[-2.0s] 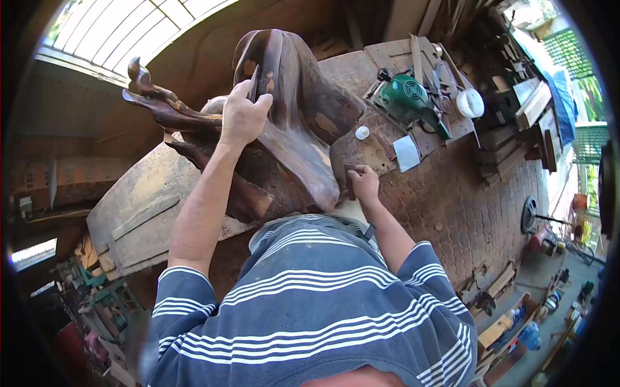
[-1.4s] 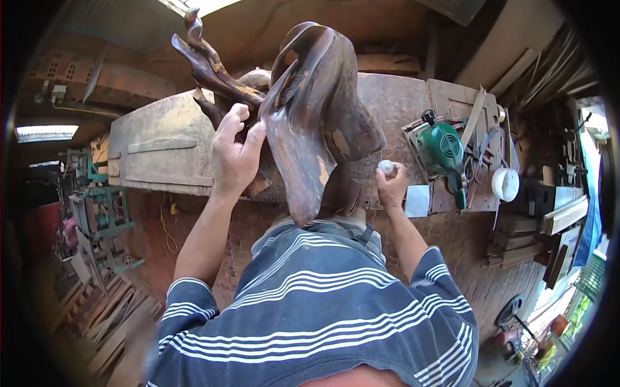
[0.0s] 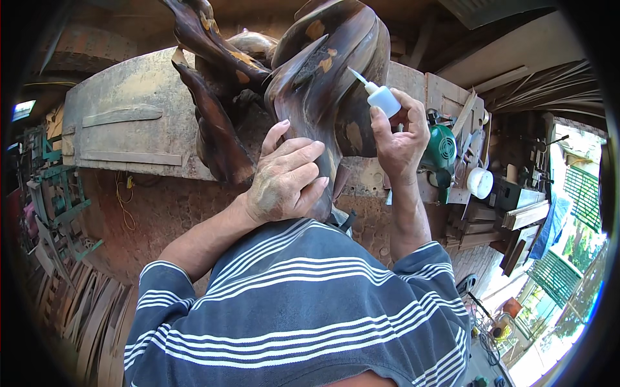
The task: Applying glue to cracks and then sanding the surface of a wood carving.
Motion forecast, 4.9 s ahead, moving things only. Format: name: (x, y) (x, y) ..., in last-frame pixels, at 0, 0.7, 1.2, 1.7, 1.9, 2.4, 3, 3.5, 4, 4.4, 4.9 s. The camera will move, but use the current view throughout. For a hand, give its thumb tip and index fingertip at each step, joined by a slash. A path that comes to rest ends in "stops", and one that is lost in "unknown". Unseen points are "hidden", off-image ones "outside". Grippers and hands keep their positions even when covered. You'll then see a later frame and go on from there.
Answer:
small white glue bottle: (382, 100) (383, 99) (388, 98) (385, 97) (385, 96) (387, 97) (383, 101) (382, 100) (379, 105) (376, 104) (390, 161)
right hand: (377, 109)/(392, 93) (377, 109)/(393, 90) (382, 107)/(399, 87) (380, 107)/(396, 86) (381, 107)/(395, 85) (380, 107)/(395, 85) (378, 114)/(393, 91) (377, 113)/(393, 91) (375, 115)/(390, 94) (372, 115)/(388, 93) (377, 159)/(393, 148)

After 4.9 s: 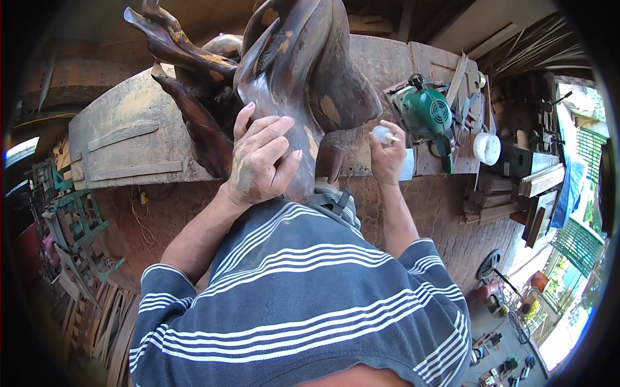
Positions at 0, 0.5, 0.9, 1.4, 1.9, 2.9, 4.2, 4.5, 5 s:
dark twisted wood carving: (286, 89) (284, 83) (285, 79) (283, 85) (288, 81) (285, 80) (284, 67) (279, 70) (270, 71)
small white glue bottle: (384, 135) (372, 145) stops
folded brown sandpaper strip: hidden hidden (344, 157) (315, 60) outside hidden (329, 8) (354, 20) (366, 116)
left hand: (295, 154)/(283, 154) (299, 162)/(279, 161) (300, 155)/(282, 152) (285, 40)/(271, 38) (272, 59)/(276, 45) (269, 57)/(278, 35) (263, 49)/(269, 30) (259, 50)/(255, 40) (309, 184)/(291, 156)
right hand: (369, 135)/(384, 122) (355, 158)/(371, 155) (340, 162)/(349, 160) (312, 62)/(323, 66) (327, 5)/(342, 7) outside outside (351, 9)/outside (358, 108)/(359, 105)

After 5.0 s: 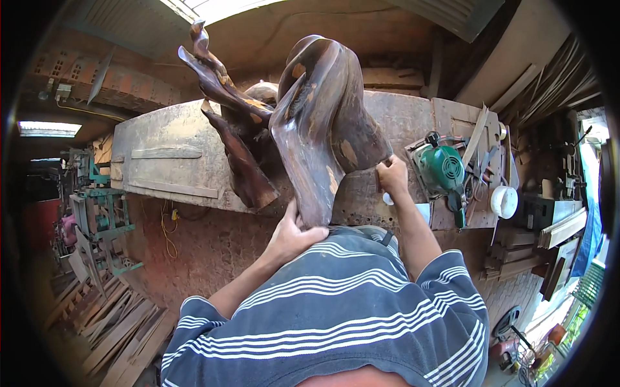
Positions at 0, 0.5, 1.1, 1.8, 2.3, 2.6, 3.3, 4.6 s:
dark twisted wood carving: (302, 124) (308, 120) (305, 128) (260, 143) (266, 134) (291, 135) (299, 133) (293, 135)
light blue sandpaper sheet: (423, 213) (423, 213) (423, 213) (423, 213) (415, 212) (420, 216) (286, 219) (227, 227)
left hand: (323, 227)/(312, 200) (254, 201)/(229, 191) (251, 146)/(233, 138) (214, 147)/(211, 144) (218, 147)/(221, 136) (248, 133)/(234, 127) (244, 128)/(224, 120) (292, 95)/(292, 104)
right hand: (380, 163)/(381, 160) (391, 146)/(391, 141) (364, 144)/(366, 137) (361, 227)/(361, 226) (399, 223)/(417, 214) (413, 222)/(428, 209) (329, 218)/(322, 200) (257, 226)/(256, 203)

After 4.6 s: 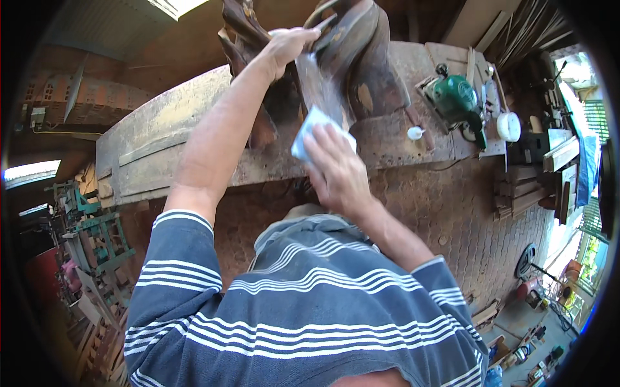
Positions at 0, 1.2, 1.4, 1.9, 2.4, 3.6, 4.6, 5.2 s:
dark twisted wood carving: (325, 73) (326, 65) (342, 66) (325, 65) stops
light blue sandpaper sheet: (315, 134) (303, 105) (307, 72) (327, 126) (334, 93) (388, 51) (393, 30) (385, 15)
left hand: (322, 32)/(320, 43) (316, 37)/(318, 35) (317, 27)/(320, 35) (312, 27)/(310, 37) (315, 22)/(314, 34) (312, 25)/(311, 35) outside outside/(356, 3)
right hand: (310, 168)/(309, 136) (310, 119)/(303, 88) (307, 102)/(302, 72) (334, 143)/(326, 116) (332, 119)/(339, 89) (379, 66)/(385, 43) (373, 25)/(382, 9) (342, 14)/outside

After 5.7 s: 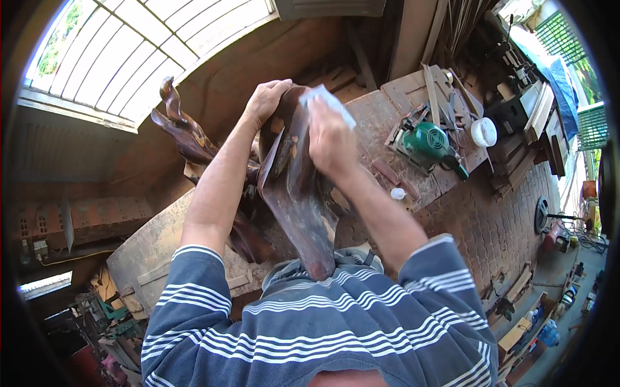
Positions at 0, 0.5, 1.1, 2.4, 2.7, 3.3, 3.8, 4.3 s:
light blue sandpaper sheet: (326, 105) (322, 149) (337, 157) (365, 202) (348, 184) (343, 167) (349, 164) (345, 172)
right hand: (310, 124)/(309, 104) (316, 181)/(314, 141) (335, 171)/(324, 142) (384, 212)/(361, 198) (368, 197)/(348, 181) (359, 187)/(344, 162) (356, 179)/(347, 152) (341, 193)/(345, 164)

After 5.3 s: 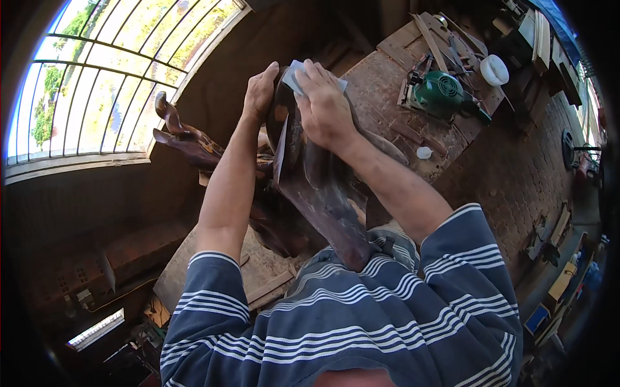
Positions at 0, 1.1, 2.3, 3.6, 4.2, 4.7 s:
dark twisted wood carving: (308, 164) (300, 161) (311, 166) (312, 158) (304, 156) (294, 155)
light blue sandpaper sheet: (305, 79) (304, 134) (341, 127) (334, 142) (328, 184) (314, 203)
left hand: (275, 63)/(287, 75) (273, 60)/(281, 70) (271, 62)/(283, 72) (280, 59)/(289, 66) (274, 60)/(280, 66) (279, 64)/(278, 61)
right hand: (300, 97)/(299, 77) (308, 152)/(306, 124) (345, 141)/(336, 118) (334, 164)/(323, 137) (325, 230)/(327, 173) (322, 245)/(312, 196)

